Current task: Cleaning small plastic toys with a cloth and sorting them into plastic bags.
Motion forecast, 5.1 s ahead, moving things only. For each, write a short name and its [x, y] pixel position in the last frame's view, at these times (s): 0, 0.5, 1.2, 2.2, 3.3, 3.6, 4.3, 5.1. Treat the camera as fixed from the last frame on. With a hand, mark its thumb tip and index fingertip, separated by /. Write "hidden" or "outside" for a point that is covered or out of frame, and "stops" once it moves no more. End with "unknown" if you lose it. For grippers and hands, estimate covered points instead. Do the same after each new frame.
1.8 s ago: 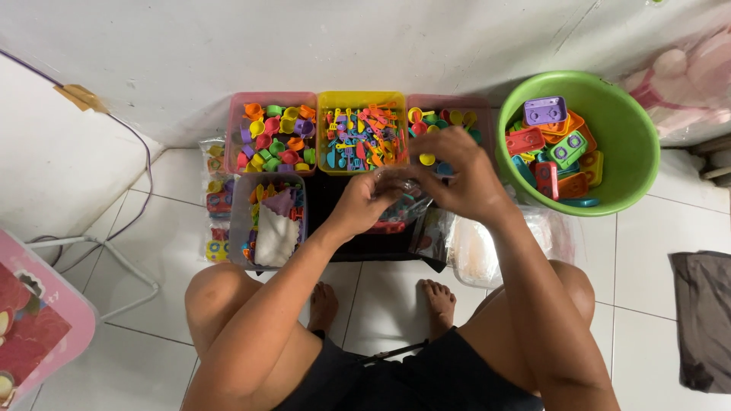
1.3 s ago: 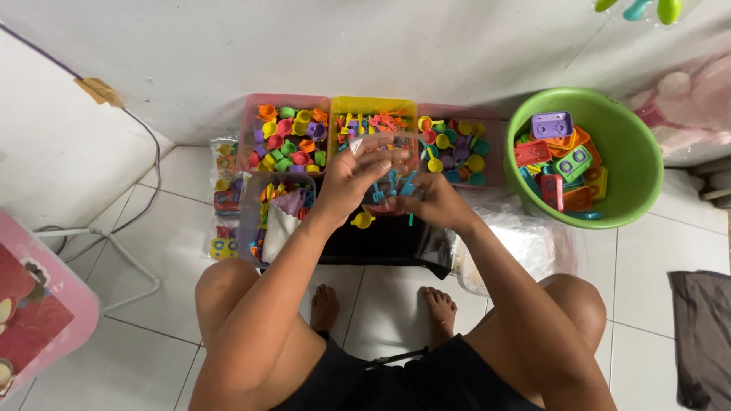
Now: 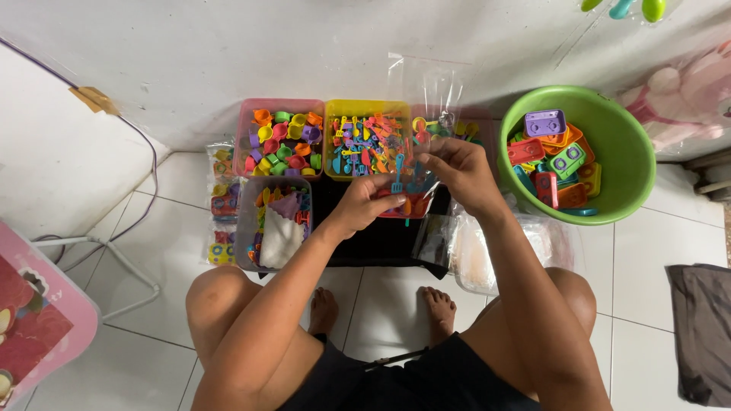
clear plastic bag with red toy stove and blue utensils: [415, 166] [411, 165] [412, 164] [415, 166] [410, 168] [407, 172] [363, 175] [338, 155]
yellow toy pot: [361, 223] [361, 223] [361, 223] [361, 223] [361, 223] [361, 223] [361, 223] [376, 205]
left hand: [406, 201]/[410, 184] [405, 202]/[410, 188] [408, 198]/[413, 189] [394, 180]/[409, 173] [395, 178]/[409, 178] [402, 190]/[410, 181] [355, 140]/[368, 137] [333, 132]/[342, 126]
right hand: [419, 157]/[418, 153] [423, 156]/[425, 154] [416, 153]/[420, 150] [420, 158]/[421, 155] [424, 154]/[420, 148] [418, 161]/[414, 154] [383, 203]/[386, 168] [370, 220]/[376, 196]

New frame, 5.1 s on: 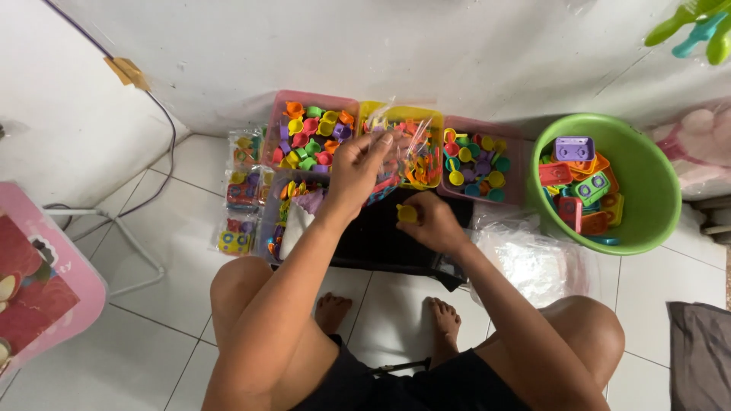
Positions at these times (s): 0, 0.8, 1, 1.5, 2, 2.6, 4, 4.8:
clear plastic bag with red toy stove and blue utensils: [392, 160] [442, 176] [444, 177] [444, 197] [448, 182] [450, 192] [438, 192] [439, 192]
yellow toy pot: [407, 213] [453, 194] [464, 190] [497, 196] [526, 169] [515, 158] [469, 182] hidden
left hand: [392, 137]/[400, 132] [431, 171]/[435, 144] [437, 176]/[438, 150] [445, 184]/[445, 169] [453, 174]/[448, 164] [445, 183]/[442, 177] [444, 189]/[441, 186] [443, 186]/[439, 182]
right hand: [399, 227]/[408, 205] [421, 198]/[440, 194] [431, 192]/[437, 194] [462, 210]/[470, 204] [520, 145]/[516, 150] [509, 144]/[502, 140] [469, 174]/[461, 165] [461, 180]/[455, 173]

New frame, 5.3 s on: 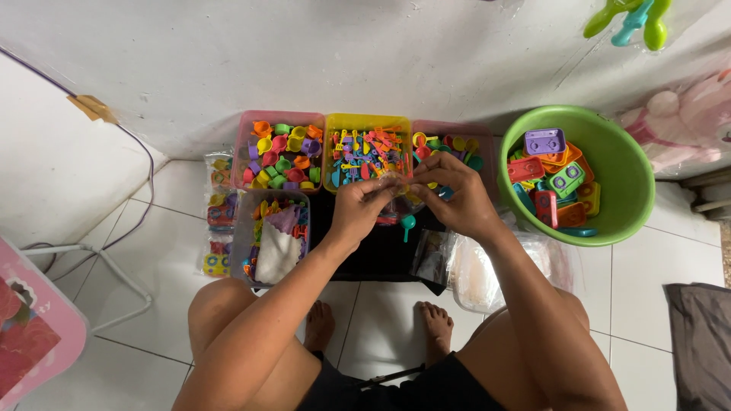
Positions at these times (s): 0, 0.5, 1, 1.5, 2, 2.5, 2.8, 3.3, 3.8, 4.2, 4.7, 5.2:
clear plastic bag with red toy stove and blue utensils: [395, 200] [397, 199] [414, 187] [422, 187] [417, 177] [387, 163] [385, 162] [385, 169] [383, 167] [391, 172] stops
yellow toy pot: hidden hidden [432, 184] [436, 183] [408, 196] [397, 171] [398, 173] [402, 177] [396, 178] [402, 182] stops
left hand: [400, 188]/[400, 181] [397, 187]/[399, 177] [405, 229]/[400, 178] [405, 223]/[404, 211] [404, 217]/[399, 201] [395, 190]/[390, 171] [386, 181]/[386, 169] [391, 186]/[390, 172] [383, 171]/[388, 170] [388, 184]/[392, 174] [385, 199]/[393, 173] [387, 190]/[390, 170]
right hand: [413, 187]/[411, 183] [412, 193]/[414, 183] [435, 179]/[440, 174] [443, 175]/[443, 174] [425, 195]/[436, 150] [410, 199]/[414, 178] [410, 198]/[413, 183] [408, 199]/[408, 185] [404, 202]/[403, 186] [411, 185]/[408, 171] [411, 188]/[409, 174] [410, 192]/[409, 180]

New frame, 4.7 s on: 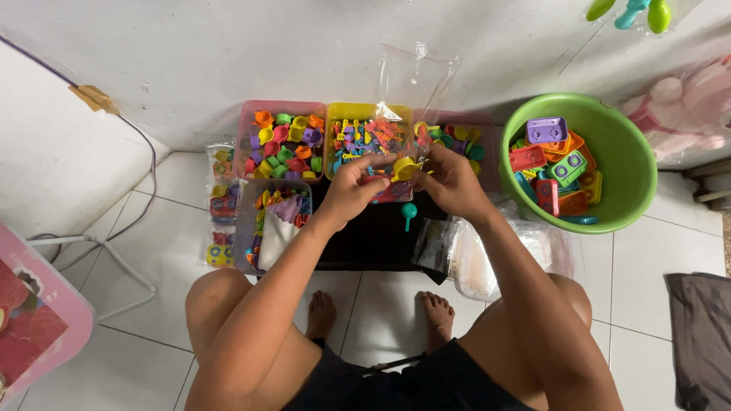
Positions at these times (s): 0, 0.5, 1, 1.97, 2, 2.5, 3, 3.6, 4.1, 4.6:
clear plastic bag with red toy stove and blue utensils: [397, 158] [395, 159] [389, 154] [384, 156] [385, 156] [418, 178] [424, 184] [419, 186] [423, 184] [409, 178]
yellow toy pot: [404, 169] [404, 171] [394, 172] [394, 176] [394, 176] [410, 206] [416, 214] [417, 214] [422, 212] [416, 199]
teal toy frying pan: [408, 212] [408, 212] [408, 212] [420, 182] [428, 181] [514, 106] [485, 103] [450, 142] [432, 171] [409, 182]
left hand: [386, 184]/[394, 157] [388, 175]/[392, 154] [370, 147]/[383, 141] [362, 146]/[375, 136] [362, 146]/[375, 137] [391, 174]/[401, 169] [406, 183]/[415, 177] [405, 183]/[416, 179] [404, 181]/[413, 176] [391, 165]/[399, 159]
right hand: [411, 173]/[410, 159] [411, 178]/[410, 165] [420, 188]/[411, 175] [428, 190]/[423, 180] [432, 185]/[427, 173] [506, 118]/[510, 108] [475, 134]/[468, 107] [447, 144]/[447, 139] [448, 139]/[458, 118] [417, 181]/[418, 167]

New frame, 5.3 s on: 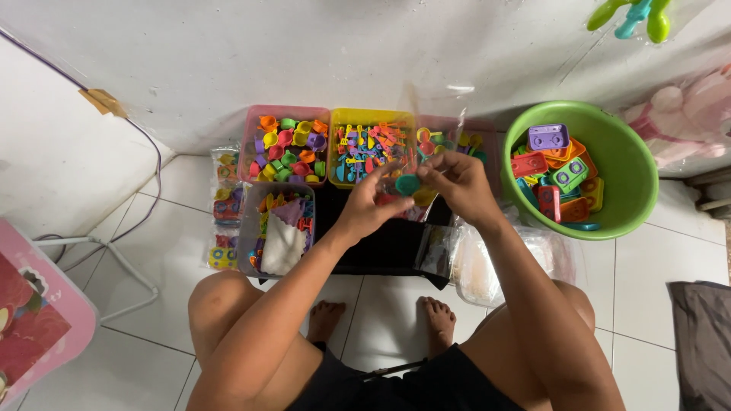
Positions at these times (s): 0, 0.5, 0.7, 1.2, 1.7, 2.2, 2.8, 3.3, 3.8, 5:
clear plastic bag with red toy stove and blue utensils: [418, 174] [415, 173] [413, 171] [410, 169] [413, 166] [413, 166] [406, 161] [403, 159] [402, 162] [402, 171]
yellow toy pot: [423, 196] [423, 192] [421, 186] [414, 182] [421, 182] [420, 180] [415, 180] [410, 177] stops
teal toy frying pan: [407, 185] [401, 190] [396, 187] [389, 184] [398, 182] [398, 182] [392, 180] [387, 178] stops
left hand: [416, 207]/[403, 163] [412, 213]/[406, 171] [405, 205]/[403, 166] [405, 203]/[399, 164] [388, 182]/[394, 170] [397, 177]/[401, 167] [382, 167]/[387, 160] [376, 162]/[368, 144] [378, 161]/[377, 151] [378, 157]/[379, 156]
right hand: [418, 173]/[420, 171] [416, 177]/[420, 169] [418, 170]/[421, 168] [422, 167]/[430, 172] [431, 162]/[435, 160] [432, 163]/[434, 161] [431, 164]/[433, 159] [436, 159]/[441, 145] [431, 162]/[435, 153] [428, 162]/[433, 158]

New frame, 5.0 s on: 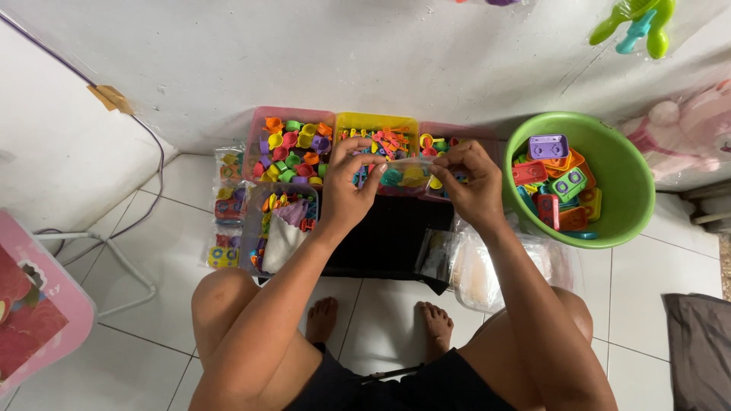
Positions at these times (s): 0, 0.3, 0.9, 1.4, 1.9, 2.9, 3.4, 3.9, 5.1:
clear plastic bag with red toy stove and blue utensils: [407, 174] [408, 175] [413, 190] [425, 187] [409, 168] [319, 78] [369, 152] [364, 169] [371, 149]
yellow toy pot: [413, 176] [415, 175] [422, 190] [439, 181] [422, 158] [328, 48] [377, 143] [373, 161] hidden
teal toy frying pan: [391, 177] [392, 177] [397, 190] [413, 182] [395, 160] [288, 63] [359, 137] [360, 154] [362, 131]
left hand: [384, 158]/[385, 158] [386, 164]/[389, 162] [391, 169]/[389, 154] [418, 209]/[409, 171] [405, 185]/[394, 158] [318, 108]/[310, 89] [359, 161]/[354, 147] [357, 164]/[354, 160] [375, 128]/[357, 102]
right hand: [432, 165]/[437, 161] [434, 169]/[436, 163] [438, 170]/[435, 166] [453, 154]/[453, 148] [428, 191]/[439, 144] [562, 164]/[558, 153] [570, 345]/[577, 330] [517, 351]/[530, 336] [695, 238]/[689, 214]

